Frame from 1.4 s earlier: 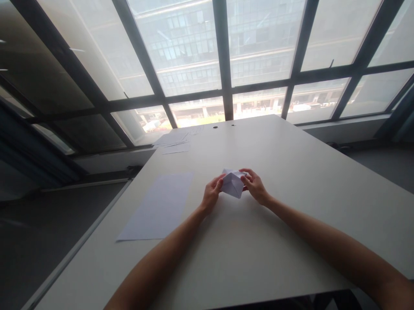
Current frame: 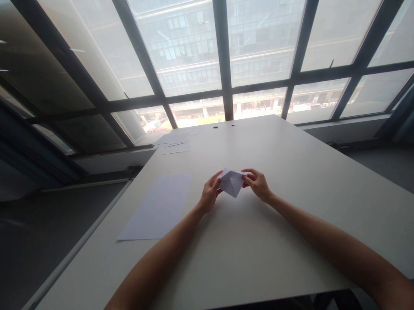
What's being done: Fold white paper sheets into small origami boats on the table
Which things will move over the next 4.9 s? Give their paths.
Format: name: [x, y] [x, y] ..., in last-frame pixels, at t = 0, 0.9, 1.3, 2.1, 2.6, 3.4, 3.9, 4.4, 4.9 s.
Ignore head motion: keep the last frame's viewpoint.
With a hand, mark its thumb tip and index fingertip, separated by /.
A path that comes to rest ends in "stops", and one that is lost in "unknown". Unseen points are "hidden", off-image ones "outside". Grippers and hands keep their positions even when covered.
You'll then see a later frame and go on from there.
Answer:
folded white origami paper: [232, 183] [237, 181] [235, 181] [226, 173] [234, 184] [235, 182] [236, 180] [237, 187] [228, 184]
left hand: [221, 179]/[223, 172] [229, 185]/[231, 178] [232, 187]/[233, 178] [227, 184]/[228, 175] [227, 185]/[231, 182] [231, 186]/[227, 177] [226, 181]/[228, 179] [230, 190]/[222, 174] [228, 184]/[217, 172]
right hand: [242, 175]/[241, 172] [235, 183]/[236, 184] [235, 184]/[237, 187] [227, 200]/[225, 178] [242, 176]/[241, 173] [243, 175]/[242, 170] [245, 175]/[245, 167] [244, 176]/[244, 169] [236, 189]/[232, 184]

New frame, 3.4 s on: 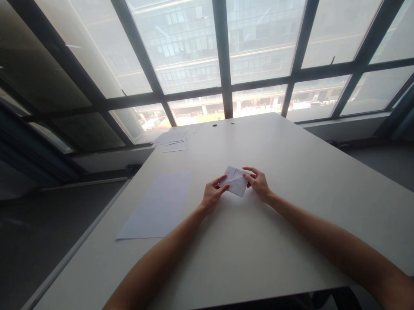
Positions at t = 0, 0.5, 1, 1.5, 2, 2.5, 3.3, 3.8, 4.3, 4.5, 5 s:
folded white origami paper: [235, 181] [236, 179] [237, 185] [227, 182] [233, 183] [235, 180] [230, 176] [232, 175] [238, 175] [239, 173] [259, 153]
single white paper sheet: hidden hidden hidden hidden hidden hidden hidden hidden [183, 178] [183, 178] [216, 157]
left hand: [231, 184]/[227, 175] [226, 179]/[228, 178] [230, 188]/[222, 172] [227, 183]/[217, 171] [229, 185]/[223, 171] [226, 180]/[223, 171] [223, 182]/[224, 184] [229, 186]/[232, 180] [234, 193]/[239, 186] [225, 181]/[229, 173] [228, 175]/[227, 169]
right hand: [243, 174]/[242, 169] [244, 174]/[245, 165] [244, 174]/[243, 167] [236, 187]/[232, 182] [240, 179]/[238, 183] [243, 173]/[241, 177] [241, 177]/[238, 176] [236, 185]/[234, 185] [239, 186]/[237, 185] [245, 179]/[243, 174] [261, 162]/[260, 157]

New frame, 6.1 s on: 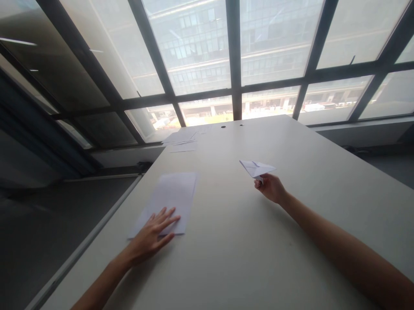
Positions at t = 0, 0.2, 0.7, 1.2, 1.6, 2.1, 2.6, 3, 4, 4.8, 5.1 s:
folded white origami paper: [257, 169] [255, 169] [245, 175] [243, 179] [245, 179] [234, 177] [237, 177] [243, 176] [239, 174] [246, 178] [245, 177]
stack of white paper sheets: [169, 203] [195, 214] [256, 223] stops
left hand: [171, 232]/[181, 218] [199, 258]/[208, 233] [255, 194]/[248, 182] [240, 181]/[239, 170] [236, 181]/[239, 169] [229, 173]/[228, 168] unknown
right hand: [260, 176]/[260, 172] [258, 176]/[259, 172] [249, 181]/[247, 176] [247, 183]/[245, 180] [249, 181]/[248, 180] [252, 183]/[243, 174] [254, 181]/[246, 172] [254, 176]/[250, 172] [252, 175]/[254, 164] [253, 177]/[253, 180] [253, 176]/[251, 177]

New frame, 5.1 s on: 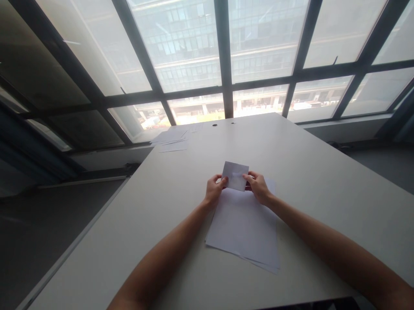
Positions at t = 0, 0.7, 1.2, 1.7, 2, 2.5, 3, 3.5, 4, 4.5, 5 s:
left hand: [228, 177]/[227, 178] [226, 177]/[228, 176] [224, 176]/[225, 176] [229, 180]/[225, 172] [228, 179]/[221, 166] [228, 178]/[227, 175] [231, 179]/[228, 173] [235, 180]/[232, 176] [227, 176]/[234, 177] [230, 177]/[230, 177] [227, 176]/[227, 173]
right hand: [243, 175]/[242, 176] [244, 176]/[247, 176] [244, 176]/[243, 175] [248, 174]/[242, 172] [242, 177]/[241, 169] [243, 175]/[243, 175] [240, 178]/[242, 179] [239, 181]/[238, 175] [237, 180]/[231, 179] [244, 174]/[241, 178] [243, 174]/[240, 174]

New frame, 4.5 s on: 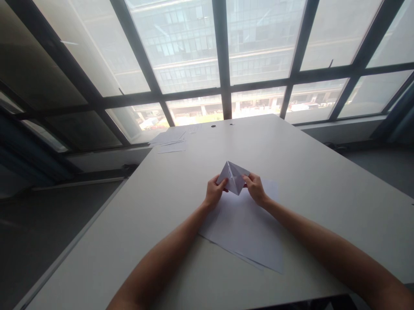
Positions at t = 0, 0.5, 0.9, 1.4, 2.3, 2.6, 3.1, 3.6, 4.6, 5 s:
folded white origami paper: [233, 177] [232, 178] [233, 176] [229, 183] [230, 183] [235, 188] [233, 187] [233, 181] [235, 176] [234, 177]
left hand: [229, 178]/[229, 178] [225, 177]/[225, 173] [214, 173]/[221, 170] [223, 178]/[235, 178] [224, 177]/[229, 178] [228, 181]/[231, 184] [225, 176]/[228, 179] [225, 176]/[223, 174] [221, 175]/[226, 176] [227, 179]/[228, 178]

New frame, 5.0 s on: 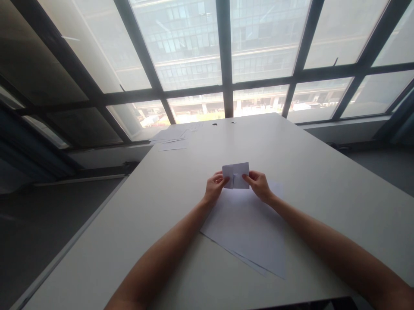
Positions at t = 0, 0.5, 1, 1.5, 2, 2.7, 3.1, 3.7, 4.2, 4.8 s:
folded white origami paper: [235, 176] [237, 181] [237, 184] [232, 180] [235, 179] [235, 179] [234, 177] [235, 177] [232, 177] [236, 176]
left hand: [228, 177]/[229, 176] [228, 177]/[222, 166] [232, 180]/[234, 181] [227, 176]/[227, 177] [229, 179]/[231, 178] [229, 179]/[226, 170] [227, 177]/[225, 170] [222, 174]/[225, 168] [233, 180]/[233, 173] [232, 180]/[233, 170]
right hand: [243, 175]/[242, 178] [244, 176]/[242, 177] [242, 176]/[241, 178] [240, 179]/[239, 173] [246, 172]/[245, 168] [249, 170]/[246, 170] [244, 175]/[242, 169] [246, 173]/[244, 167] [237, 183]/[235, 172] [244, 175]/[239, 168]

